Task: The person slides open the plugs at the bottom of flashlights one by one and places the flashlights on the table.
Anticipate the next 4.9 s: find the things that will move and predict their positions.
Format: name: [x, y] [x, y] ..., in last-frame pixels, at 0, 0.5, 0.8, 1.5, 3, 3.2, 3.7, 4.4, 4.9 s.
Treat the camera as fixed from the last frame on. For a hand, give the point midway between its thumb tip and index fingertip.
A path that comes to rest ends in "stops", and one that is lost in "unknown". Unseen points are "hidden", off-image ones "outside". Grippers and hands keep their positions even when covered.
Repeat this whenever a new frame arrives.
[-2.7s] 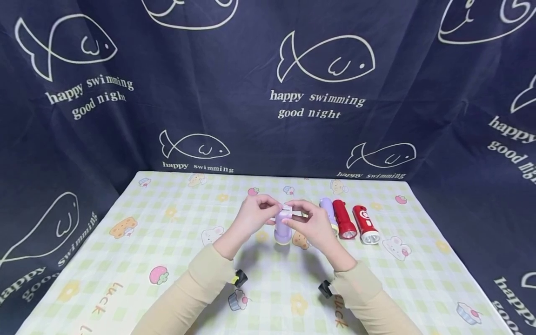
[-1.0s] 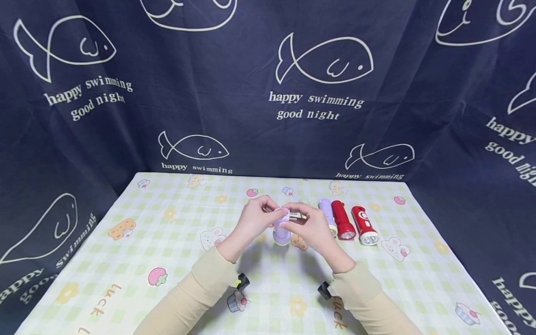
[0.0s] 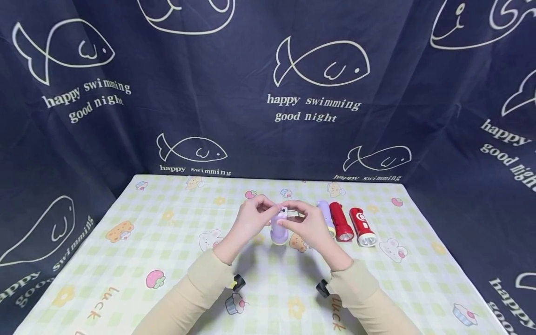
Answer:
purple flashlight: [280, 224] [282, 220] [283, 222] [281, 223] [274, 215] [274, 214] [276, 210] [271, 207] [260, 202]
left hand: [283, 209] [283, 204] [284, 210] [284, 211] [276, 202] [274, 205] [275, 215] [271, 217] [260, 212]
right hand: [285, 214] [290, 207] [290, 206] [289, 206] [282, 213] [282, 211] [284, 208] [280, 205] [270, 207]

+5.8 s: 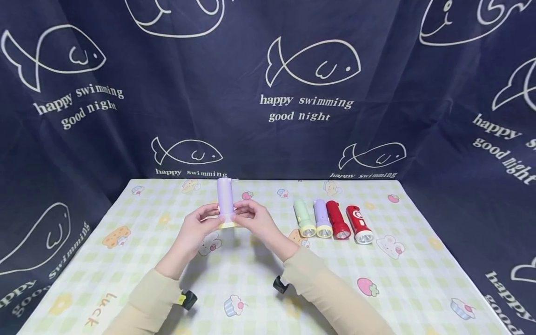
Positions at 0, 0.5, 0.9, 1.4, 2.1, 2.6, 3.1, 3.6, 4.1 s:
purple flashlight: [225, 203] [217, 207] [212, 209] [206, 211] [204, 216] stops
left hand: [227, 212] [216, 215] [210, 216] [203, 216] [202, 220] [203, 221] [203, 221] [203, 218] [219, 209]
right hand: [237, 213] [226, 215] [221, 217] [214, 218] [211, 223] [211, 224] [212, 225] [219, 221] [239, 209]

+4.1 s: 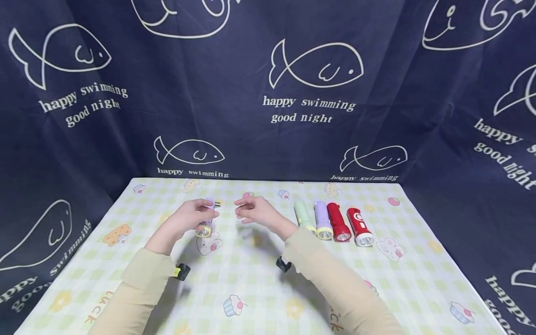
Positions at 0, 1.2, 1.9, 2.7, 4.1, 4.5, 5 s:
light green flashlight: [304, 218] [304, 218] [304, 218] [303, 219] [302, 219] [299, 217] [294, 212]
left hand: [220, 209] [272, 203] [288, 206] [302, 212] [304, 218] [300, 215] [296, 210]
right hand: [240, 209] [298, 197] [307, 206] [310, 211] [311, 212] [307, 209] [302, 204]

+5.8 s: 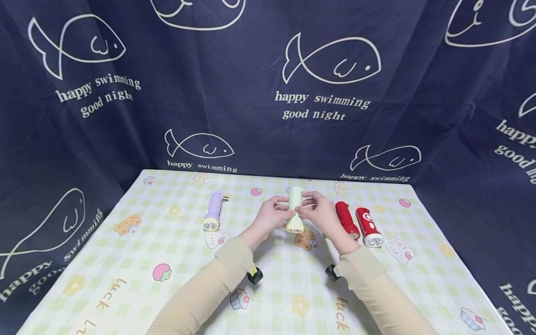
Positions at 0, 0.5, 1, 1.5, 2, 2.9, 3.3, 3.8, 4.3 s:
left hand: [298, 207] [294, 207] [291, 207] [292, 209] [293, 208] [292, 197] stops

